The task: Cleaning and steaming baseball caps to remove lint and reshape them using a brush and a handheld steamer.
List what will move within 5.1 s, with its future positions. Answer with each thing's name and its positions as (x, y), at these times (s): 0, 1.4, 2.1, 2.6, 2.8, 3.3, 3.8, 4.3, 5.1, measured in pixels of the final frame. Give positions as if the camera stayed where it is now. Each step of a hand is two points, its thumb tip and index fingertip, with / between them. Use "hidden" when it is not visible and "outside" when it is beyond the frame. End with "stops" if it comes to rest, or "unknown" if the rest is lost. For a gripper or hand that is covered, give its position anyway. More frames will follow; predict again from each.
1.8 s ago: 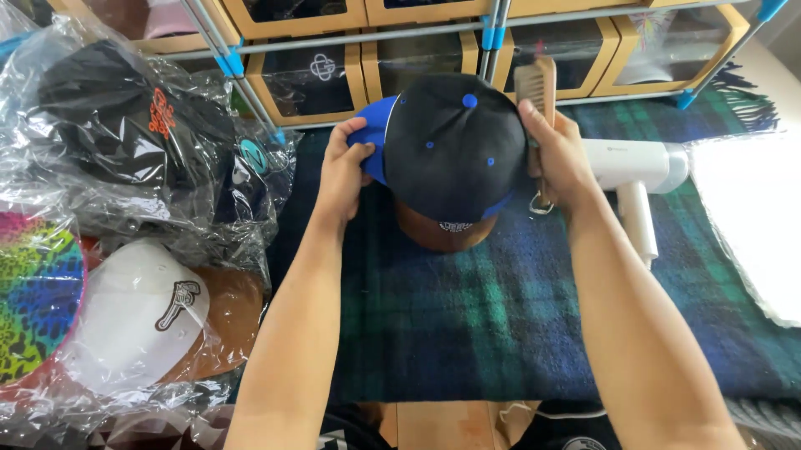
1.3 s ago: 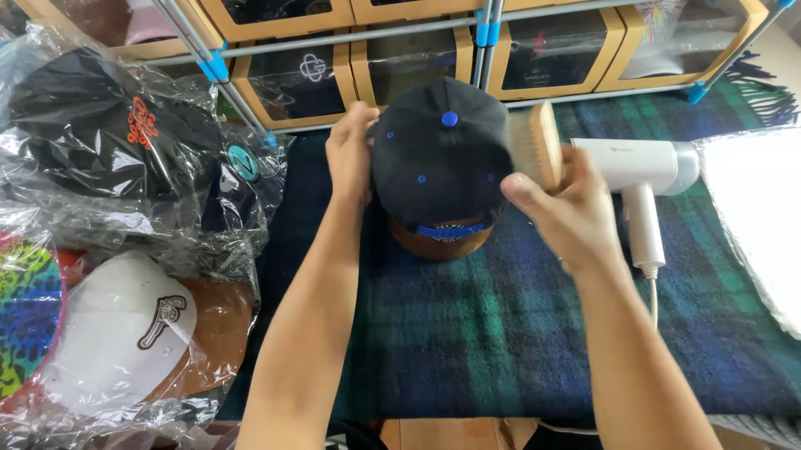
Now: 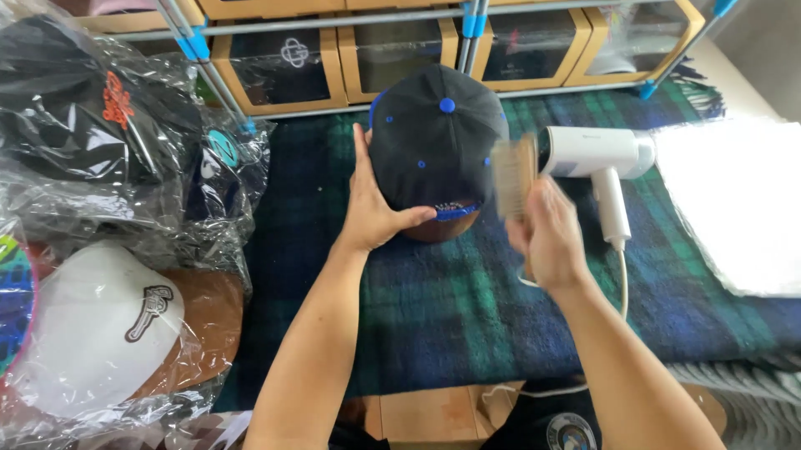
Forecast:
wooden brush: (519, 200) (519, 232) stops
white handheld steamer: (601, 157) (596, 154) (620, 115) (571, 212) (568, 208) (588, 95) (598, 96) (590, 131) (532, 57)
right hand: (542, 180)/(527, 227) (580, 191)/(577, 186) (593, 212)/(596, 183) (525, 284)/(530, 259) (533, 283)/(531, 255) (562, 191)/(571, 165) (578, 166)/(577, 149) (586, 191)/(563, 177) (564, 122)/(577, 117)

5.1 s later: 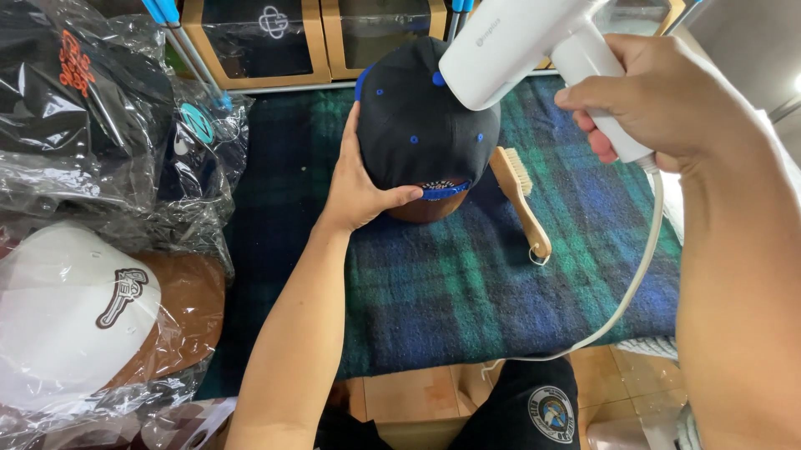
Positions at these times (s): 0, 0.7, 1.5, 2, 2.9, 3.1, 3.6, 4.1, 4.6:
black cap with blue brim: (427, 116) (427, 115) (425, 116) (399, 116) (429, 100) (384, 116) (416, 114) (421, 118) (425, 119)
white handheld steamer: (532, 31) (563, 120) (548, 208) (521, 113) (367, 193) (460, 77) (580, 97) (578, 146) (540, 6)
left hand: (420, 189)/(359, 101) (421, 188)/(357, 100) (422, 191)/(350, 92) (412, 184)/(351, 95) (285, 132)/(359, 99) (346, 149)/(357, 100) (414, 190)/(352, 97) stops
right hand: (564, 97)/(575, 93) (566, 167)/(546, 161) (499, 262)/(511, 242) (494, 207)/(512, 202) (423, 250)/(430, 190) (471, 181)/(503, 125) (546, 183)/(559, 156) (548, 213)/(545, 186) (550, 81)/(557, 58)

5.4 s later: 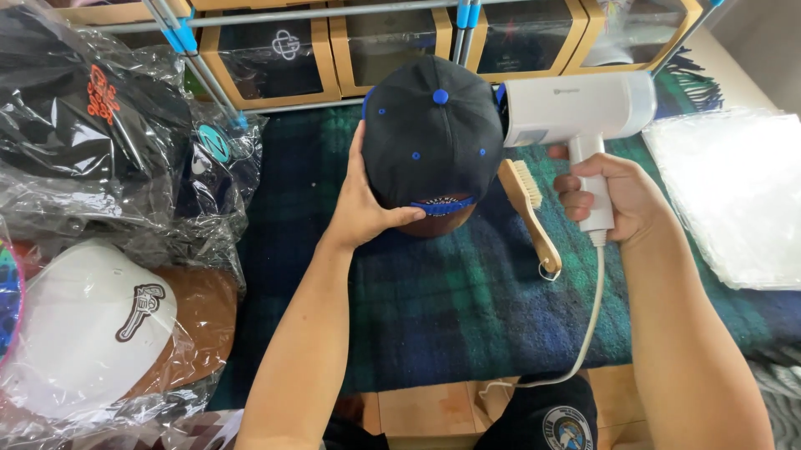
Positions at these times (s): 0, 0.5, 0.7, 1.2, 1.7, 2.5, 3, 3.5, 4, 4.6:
black cap with blue brim: (432, 135) (433, 132) (434, 133) (436, 133) (426, 129) (413, 141) (423, 155) (433, 125) (462, 64) (481, 62)
white handheld steamer: (579, 112) (580, 129) (591, 138) (595, 144) stops
left hand: (424, 211)/(365, 119) (423, 212)/(364, 119) (423, 213)/(364, 121) (358, 173)/(367, 120) (347, 99)/(340, 94) (401, 233)/(362, 202) (320, 179)/(299, 166) (381, 190)/(372, 182) (416, 145)/(417, 135) (414, 135)/(427, 116)
right hand: (576, 169)/(555, 155) (569, 169)/(570, 171) (582, 163)/(575, 164) (573, 174)/(620, 181) (502, 140)/(495, 127) (538, 136)/(520, 119) (497, 167)/(504, 129) (520, 147)/(517, 132) (526, 157)/(514, 112) (543, 162)/(529, 110)

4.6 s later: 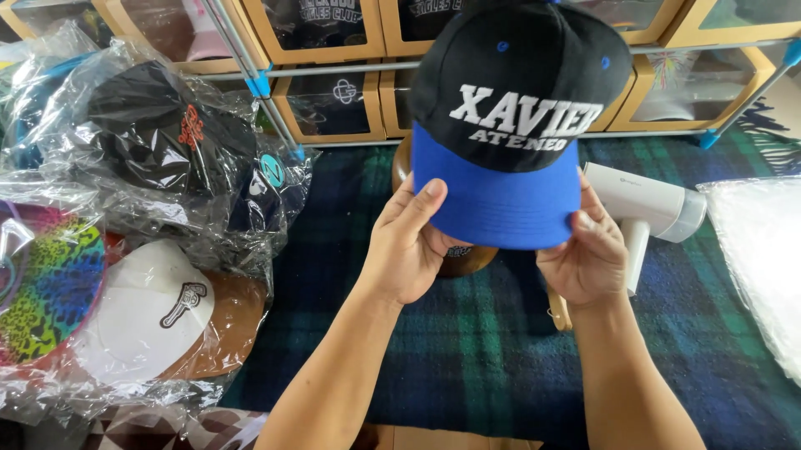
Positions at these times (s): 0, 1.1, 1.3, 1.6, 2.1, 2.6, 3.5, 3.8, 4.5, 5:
black cap with blue brim: (513, 119) (479, 106) (473, 109) (501, 130) (513, 133) (480, 145) (418, 242) (405, 248) (378, 197) (333, 171)
left hand: (438, 181)/(454, 165) (388, 156)/(449, 120) (424, 177)/(462, 146) (424, 196)/(459, 165) (424, 189)/(467, 173) (325, 209)/(285, 153) (346, 269)/(344, 271) (326, 270)/(368, 215) (313, 241)/(284, 210) (293, 190)/(281, 180)
right hand: (576, 217)/(566, 165) (562, 221)/(567, 163) (572, 215)/(550, 173) (561, 222)/(548, 188) (574, 212)/(561, 172) (563, 213)/(554, 175) (502, 236)/(503, 200) (485, 260)/(474, 220) (456, 225)/(434, 189) (378, 305)/(374, 264)

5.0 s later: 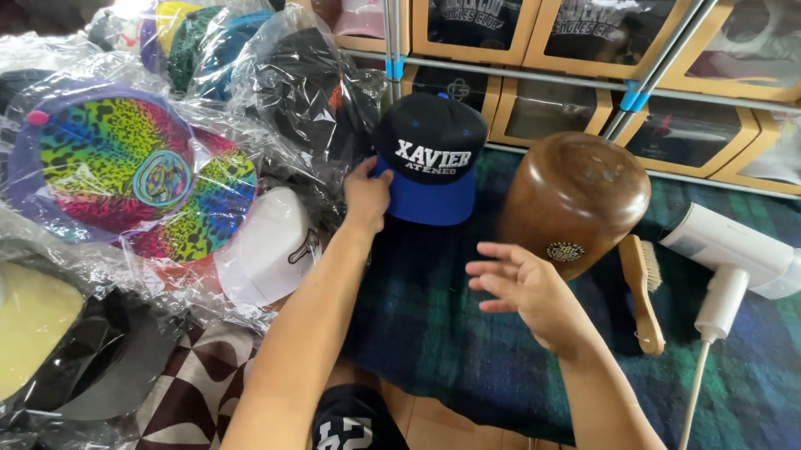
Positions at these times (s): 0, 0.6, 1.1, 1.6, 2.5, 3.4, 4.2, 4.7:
black cap with blue brim: (429, 159) (437, 173) (467, 174) stops
wooden hat block: (573, 204) (573, 204) (570, 205) (577, 223) (574, 246) stops
left hand: (391, 168)/(380, 156) (420, 190)/(399, 167) (537, 260)/(503, 172) (536, 288)/(508, 193) outside outside outside outside
right hand: (483, 281)/(480, 246) (497, 296)/(498, 279) (542, 255)/(632, 209) (554, 289)/(656, 220) outside unknown

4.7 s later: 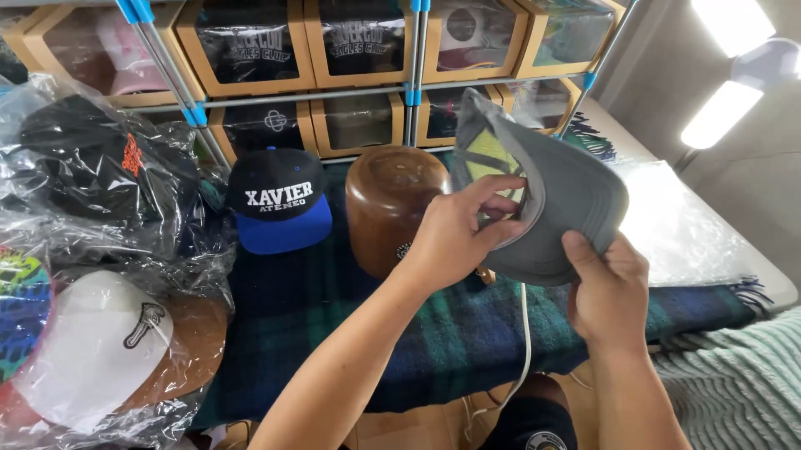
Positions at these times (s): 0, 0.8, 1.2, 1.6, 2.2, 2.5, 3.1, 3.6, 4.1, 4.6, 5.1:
wooden brush: (486, 273) (486, 273) (486, 273) (486, 273) (486, 273) (486, 273) (486, 273) (486, 273) (475, 213) (421, 303) (372, 326)
gray and white trucker cap: (532, 190) (516, 205) (514, 190) (523, 167) (419, 138) (389, 190) (389, 225) (397, 229) (392, 222) (387, 223) (390, 216)
left hand: (520, 228)/(522, 184) (520, 237)/(512, 215) (432, 143)/(425, 117) (486, 206)/(488, 194) (300, 103)/(308, 95) (306, 134)/(335, 118) (337, 151)/(350, 133) (338, 193)/(346, 167) (380, 246)/(333, 175) (342, 214)/(336, 178) (341, 221)/(334, 188)
right hand: (577, 233)/(574, 229) (561, 253)/(557, 236) (565, 243)/(564, 225) (577, 232)/(578, 208) (470, 187)/(443, 175) (438, 246)/(409, 229) (439, 171)/(426, 146) (454, 174)/(425, 165) (491, 234)/(493, 220) (422, 296)/(449, 293) (376, 316)/(406, 309)

